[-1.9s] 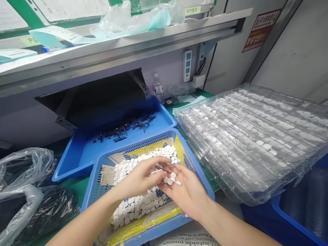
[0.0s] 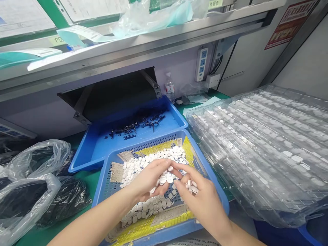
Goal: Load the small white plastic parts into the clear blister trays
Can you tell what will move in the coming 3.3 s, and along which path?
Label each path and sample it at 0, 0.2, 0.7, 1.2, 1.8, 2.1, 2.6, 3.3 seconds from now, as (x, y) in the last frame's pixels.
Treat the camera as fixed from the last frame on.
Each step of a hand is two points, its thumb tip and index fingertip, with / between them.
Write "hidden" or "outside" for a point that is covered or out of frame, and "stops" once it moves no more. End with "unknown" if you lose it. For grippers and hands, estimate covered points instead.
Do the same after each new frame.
handful of small white plastic parts: (177, 181) (174, 180) (175, 182) (175, 180) (168, 189) (171, 191) (174, 190) (180, 183)
left hand: (173, 157)/(177, 168) (176, 161)/(182, 170) (173, 157)/(183, 184) (168, 151)/(180, 169) (176, 163)/(183, 178) (177, 163)/(188, 182) (175, 163)/(188, 189) (174, 157)/(189, 182)
right hand: (175, 181)/(172, 168) (171, 184)/(168, 168) (175, 180)/(173, 182) (178, 178)/(175, 176) (172, 192)/(167, 190) (172, 190)/(173, 196) (176, 182)/(174, 192) (177, 177)/(178, 185)

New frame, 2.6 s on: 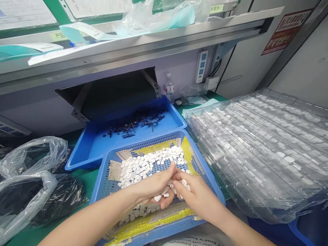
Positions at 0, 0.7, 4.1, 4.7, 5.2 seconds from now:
handful of small white plastic parts: (173, 188) (179, 181) hidden hidden hidden
left hand: (174, 162)/(186, 188) (173, 156)/(187, 180) (181, 187)/(175, 192) (169, 164)/(169, 169) (167, 156)/(165, 166)
right hand: (175, 180)/(173, 190) (176, 175)/(177, 183) (152, 161)/(155, 150) (175, 170)/(171, 172) (179, 171)/(179, 177)

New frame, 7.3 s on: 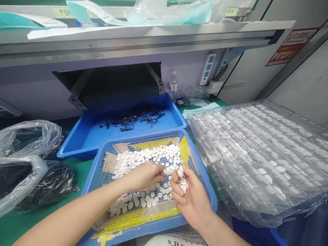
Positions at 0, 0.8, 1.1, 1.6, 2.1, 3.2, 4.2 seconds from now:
handful of small white plastic parts: (182, 180) (174, 180) (175, 180) (175, 177) (174, 178) (166, 183) (173, 181)
left hand: (162, 177)/(160, 181) (168, 168)/(170, 171) (167, 160)/(163, 168) (167, 166)/(166, 171) (166, 158)/(162, 168) (158, 149)/(165, 164) (163, 177)/(181, 164)
right hand: (181, 165)/(181, 176) (174, 167)/(168, 165) (174, 166)/(168, 164) (177, 171)/(171, 159) (175, 171)/(170, 162) (158, 181)/(160, 181) (173, 165)/(168, 165)

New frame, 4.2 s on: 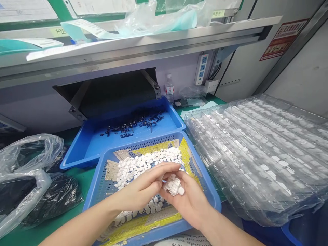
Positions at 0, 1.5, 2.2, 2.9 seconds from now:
left hand: (163, 182)/(180, 167) (174, 184)/(174, 181) (161, 160)/(157, 162) (170, 173)/(170, 172)
right hand: (173, 168)/(168, 169) (178, 167)/(168, 169) (184, 165)/(169, 164) (186, 165)/(169, 162)

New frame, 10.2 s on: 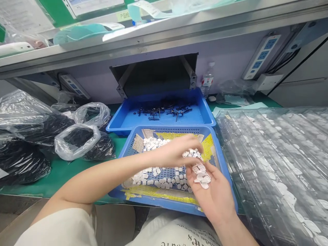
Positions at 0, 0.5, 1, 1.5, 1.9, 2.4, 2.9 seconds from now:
handful of small white plastic parts: (201, 176) (202, 175) (198, 174) (198, 175) (203, 179) (201, 179) (195, 177)
left hand: (196, 160)/(197, 156) (162, 162)/(162, 159) (169, 154)/(165, 153) (177, 140)/(177, 139) (160, 162)/(163, 154) (159, 161)/(161, 159) (180, 158)/(174, 160)
right hand: (202, 162)/(201, 159) (203, 163)/(200, 159) (198, 162)/(196, 159) (198, 162)/(195, 159) (200, 162)/(200, 162) (199, 162)/(199, 163) (196, 160)/(192, 158)

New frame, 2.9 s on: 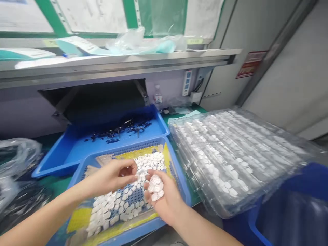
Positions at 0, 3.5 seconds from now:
empty clear blister tray: (295, 219) outside
left hand: (139, 175)/(134, 179) (305, 225)/(317, 231)
right hand: (154, 171)/(151, 170) outside

